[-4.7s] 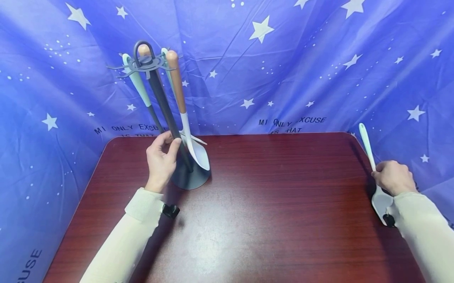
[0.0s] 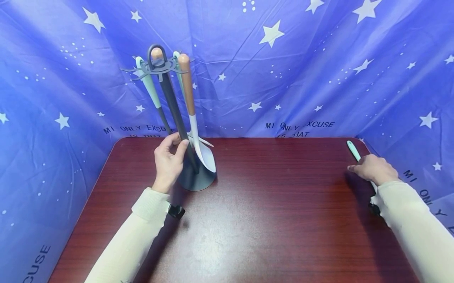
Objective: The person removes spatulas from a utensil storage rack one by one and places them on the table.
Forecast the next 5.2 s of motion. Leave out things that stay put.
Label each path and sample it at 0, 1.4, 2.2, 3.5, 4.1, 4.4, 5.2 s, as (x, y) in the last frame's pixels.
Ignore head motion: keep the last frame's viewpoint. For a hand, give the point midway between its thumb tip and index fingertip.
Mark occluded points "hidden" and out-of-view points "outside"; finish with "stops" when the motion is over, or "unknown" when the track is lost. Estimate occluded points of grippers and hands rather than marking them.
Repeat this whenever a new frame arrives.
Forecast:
right hand: (359, 168) (327, 162) (317, 156) (295, 148) (281, 147) (273, 146) (255, 146)

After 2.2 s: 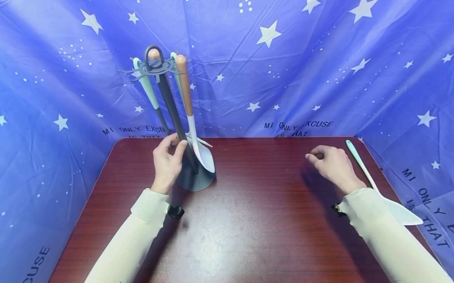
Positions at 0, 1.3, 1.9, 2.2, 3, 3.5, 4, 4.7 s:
right hand: (315, 155) (293, 148) (280, 147) (272, 146) (253, 146) (242, 146) (232, 144) (219, 141)

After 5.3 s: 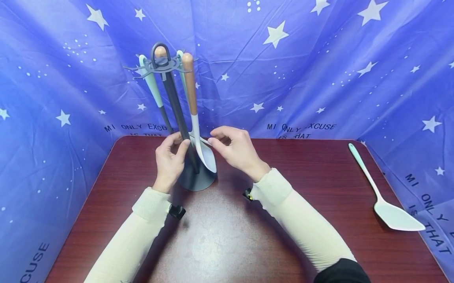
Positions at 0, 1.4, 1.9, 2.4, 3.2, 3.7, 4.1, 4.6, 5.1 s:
white spatula with wooden handle: (194, 117) (194, 117) (192, 119) (193, 122) (193, 128) (193, 130) (193, 132) stops
right hand: (216, 138) (203, 135) (199, 136) (199, 137) (197, 144) (197, 146) (198, 148) stops

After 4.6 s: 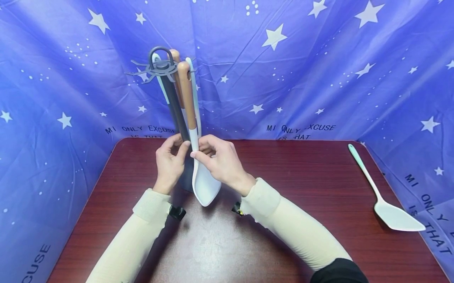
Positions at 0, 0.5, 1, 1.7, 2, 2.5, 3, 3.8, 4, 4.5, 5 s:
white spatula with wooden handle: (194, 135) (193, 136) (193, 136) (192, 136) (193, 135) (194, 135) (196, 135) (204, 134) (206, 134) (214, 135) (224, 136)
right hand: (199, 151) (199, 151) (199, 153) (199, 154) (200, 153) (201, 153) (202, 153) (208, 152) (211, 152) (219, 153) (227, 153)

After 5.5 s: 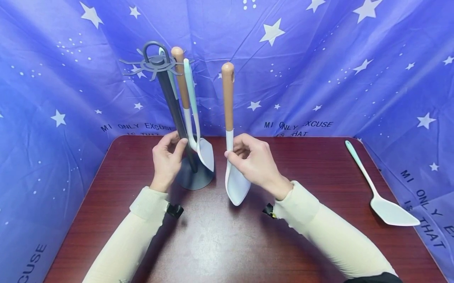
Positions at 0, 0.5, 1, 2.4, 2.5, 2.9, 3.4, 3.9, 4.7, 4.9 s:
white spatula with wooden handle: (230, 136) (239, 140) (249, 145) (265, 154) (267, 154) (278, 152) (289, 156) (299, 160) (319, 164) (323, 164)
right hand: (234, 152) (243, 154) (253, 156) (272, 163) (274, 163) (283, 159) (295, 162) (305, 164) (325, 167) (329, 168)

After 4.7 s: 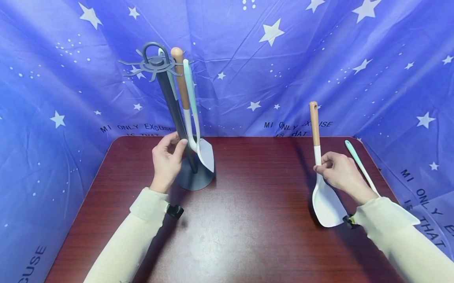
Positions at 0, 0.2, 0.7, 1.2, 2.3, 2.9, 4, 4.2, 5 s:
white spatula with wooden handle: (319, 164) (323, 164) (334, 167) (341, 171) (355, 177) (355, 179) (353, 182) stops
right hand: (325, 167) (329, 168) (341, 170) (347, 174) (360, 180) (361, 182) (360, 185) stops

